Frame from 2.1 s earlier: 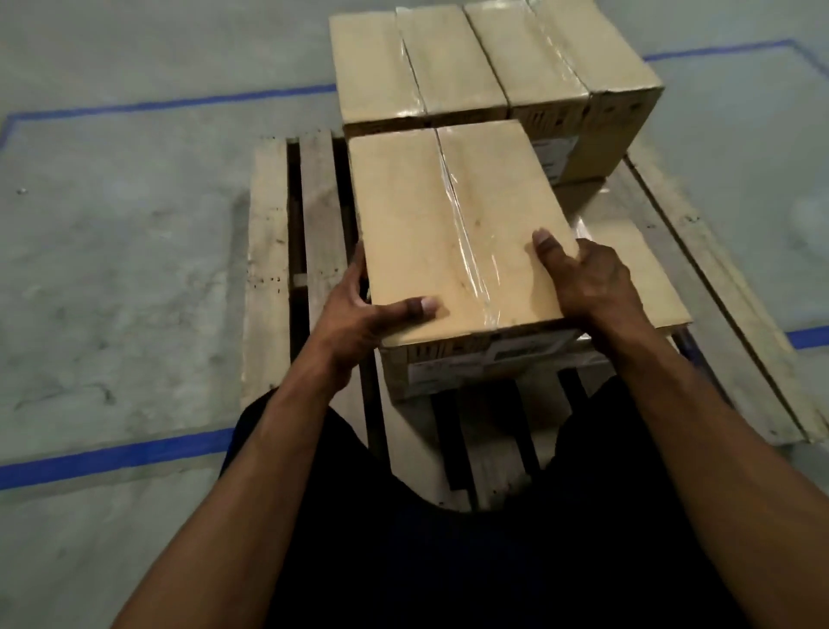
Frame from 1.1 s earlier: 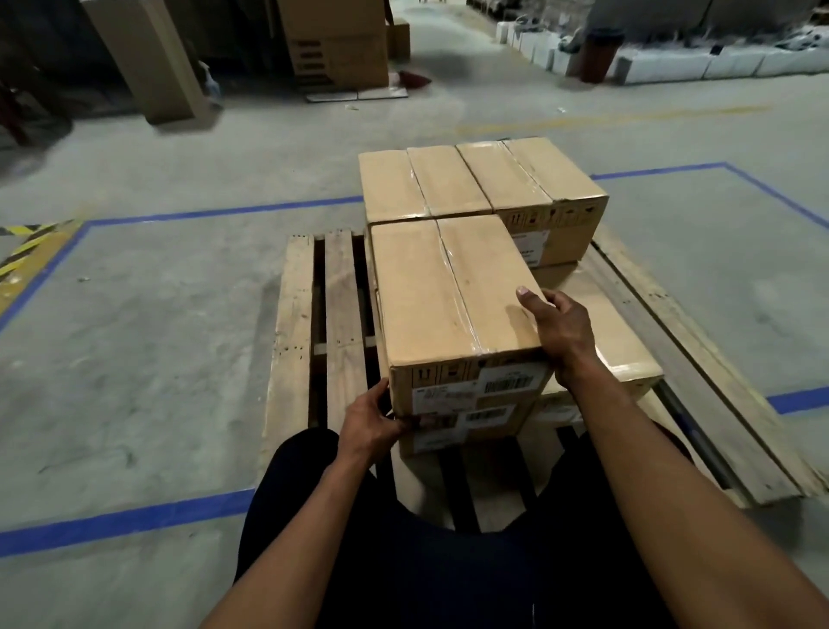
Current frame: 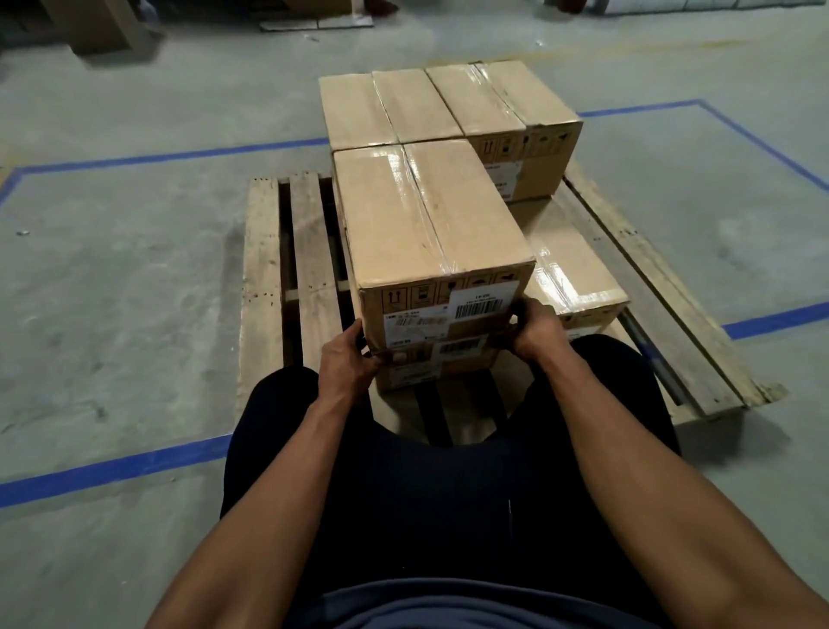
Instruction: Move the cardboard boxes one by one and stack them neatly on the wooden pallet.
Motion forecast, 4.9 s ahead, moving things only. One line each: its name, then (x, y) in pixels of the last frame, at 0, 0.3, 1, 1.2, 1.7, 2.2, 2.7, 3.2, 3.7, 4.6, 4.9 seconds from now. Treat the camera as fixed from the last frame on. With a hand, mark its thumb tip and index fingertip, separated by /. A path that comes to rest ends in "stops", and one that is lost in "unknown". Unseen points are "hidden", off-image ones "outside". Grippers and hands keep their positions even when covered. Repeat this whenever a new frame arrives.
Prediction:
left hand: (398, 356)/(384, 328) (395, 356)/(385, 331) (396, 353)/(381, 331) (403, 360)/(378, 324) (278, 140)/(319, 184) (400, 182)/(358, 145) (425, 214)/(399, 189) (425, 209)/(396, 187) (148, 33)/(162, 138) unknown
right hand: (492, 338)/(500, 310) (502, 327)/(500, 308) (508, 330)/(501, 311) (507, 330)/(501, 308) (530, 195)/(524, 208) (482, 209)/(492, 192) (466, 216)/(468, 201) (474, 222)/(470, 217) (586, 93)/(536, 153) unknown

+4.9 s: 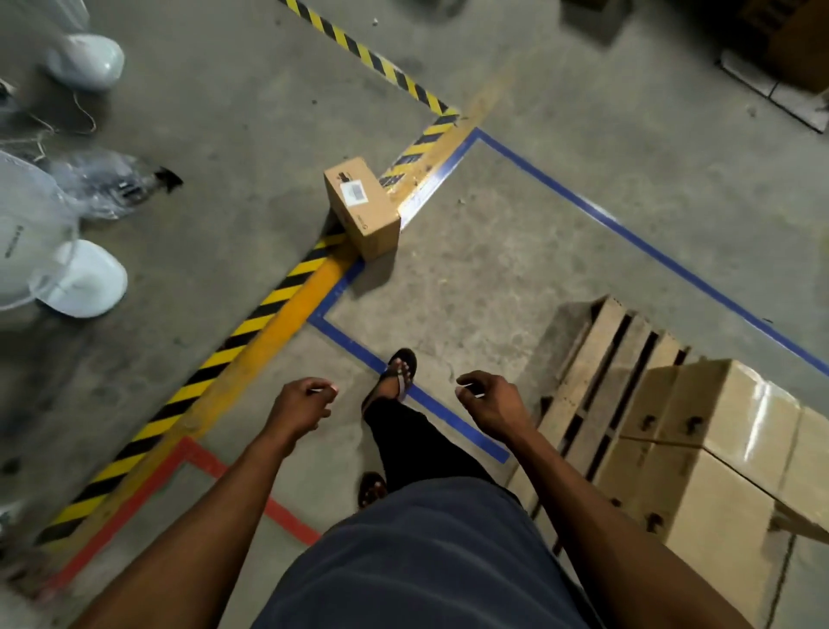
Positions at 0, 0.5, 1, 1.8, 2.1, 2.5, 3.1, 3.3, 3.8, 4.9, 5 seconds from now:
cardboard box with red sticker: (363, 208) (363, 208) (363, 208) (391, 274) (387, 260) (386, 259) (367, 263) (363, 267) (361, 273) (389, 274) (389, 274)
left hand: (336, 389)/(335, 391) (319, 256)/(320, 261) (348, 234)/(343, 240) (377, 208)/(369, 209) (388, 213)/(380, 211) (365, 216)/(356, 207) (344, 220)/(320, 233) (332, 220)/(310, 233) (336, 209)/(321, 223) (361, 219)/(344, 234) (362, 213)/(349, 226)
right hand: (458, 391)/(458, 386) (385, 259)/(388, 261) (375, 237)/(388, 238) (404, 221)/(405, 232) (394, 253)/(388, 259) (400, 243)/(412, 248) (376, 213)/(380, 209) (370, 215)/(371, 214) (381, 234)/(391, 232) (411, 245)/(428, 241) (414, 243)/(435, 241)

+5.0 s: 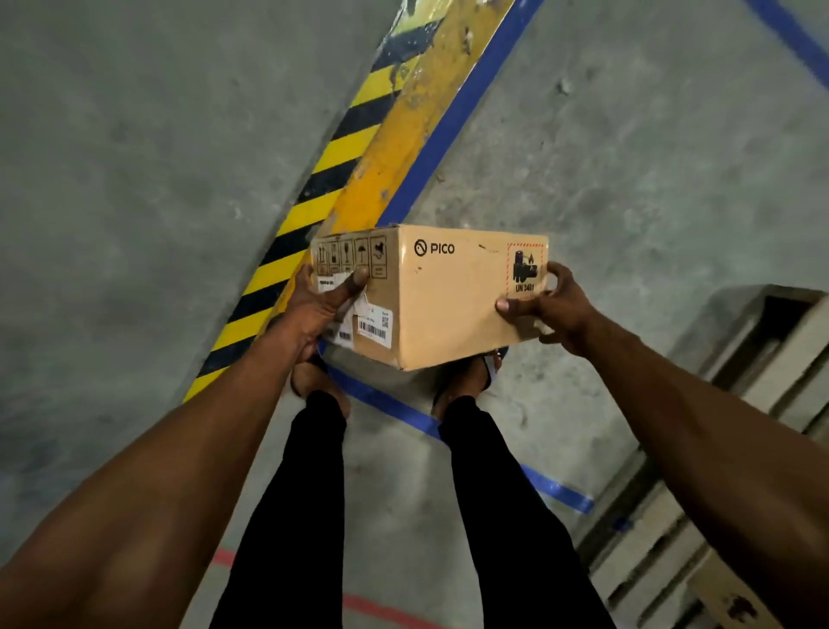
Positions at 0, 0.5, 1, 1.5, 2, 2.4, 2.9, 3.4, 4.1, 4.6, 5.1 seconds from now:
cardboard box with red sticker: (427, 292) outside hidden outside outside outside outside outside outside outside outside
right hand: (498, 311)/(537, 272) outside outside outside outside outside outside outside outside outside outside

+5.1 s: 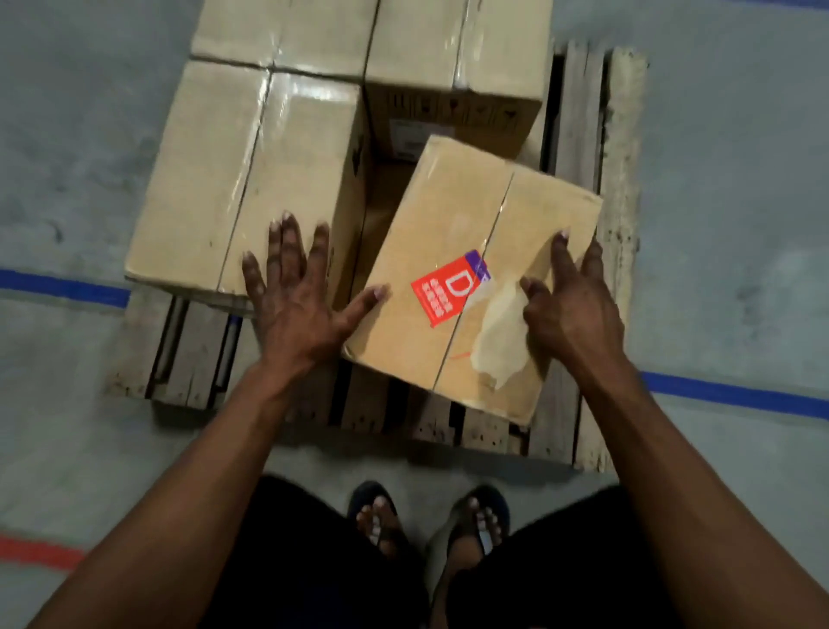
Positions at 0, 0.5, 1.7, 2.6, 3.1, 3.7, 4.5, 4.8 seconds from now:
cardboard box with red sticker: (474, 280) (468, 290) (425, 251) (431, 239) (435, 228) stops
left hand: (379, 289)/(318, 218) (381, 286)/(323, 221) (344, 326)/(324, 234) (343, 252)/(294, 173) (359, 253)/(302, 168) (142, 215)/(106, 201) unknown
right hand: (528, 280)/(564, 228) (533, 284)/(559, 232) (454, 343)/(462, 257) (494, 160)/(530, 139) (478, 168)/(512, 135) (565, 142)/(544, 149) unknown

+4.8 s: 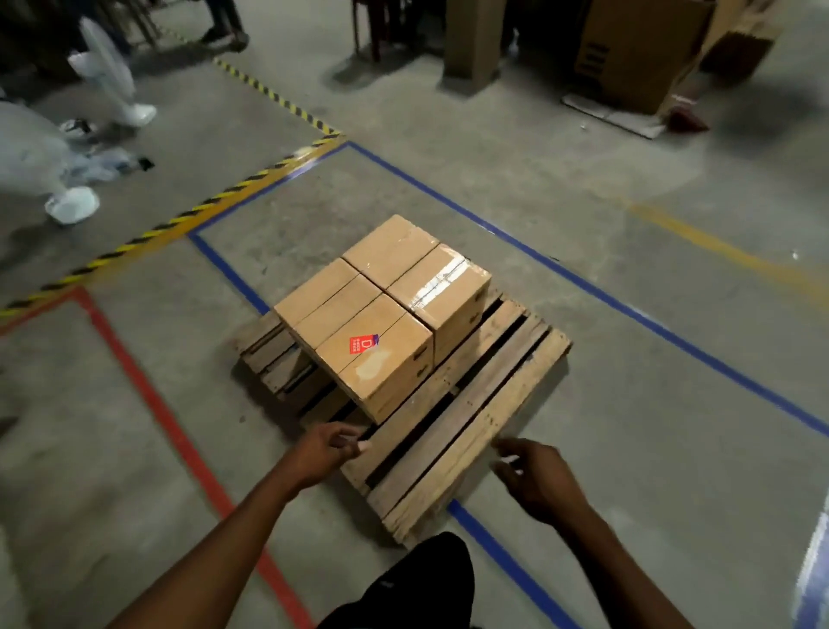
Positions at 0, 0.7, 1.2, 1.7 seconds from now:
left hand: (367, 449)/(361, 436) (451, 332)/(432, 330) (404, 318)/(397, 301) (383, 299)/(362, 292)
right hand: (493, 462)/(490, 443) (510, 309)/(498, 312) (450, 278)/(427, 269) (398, 288)/(386, 272)

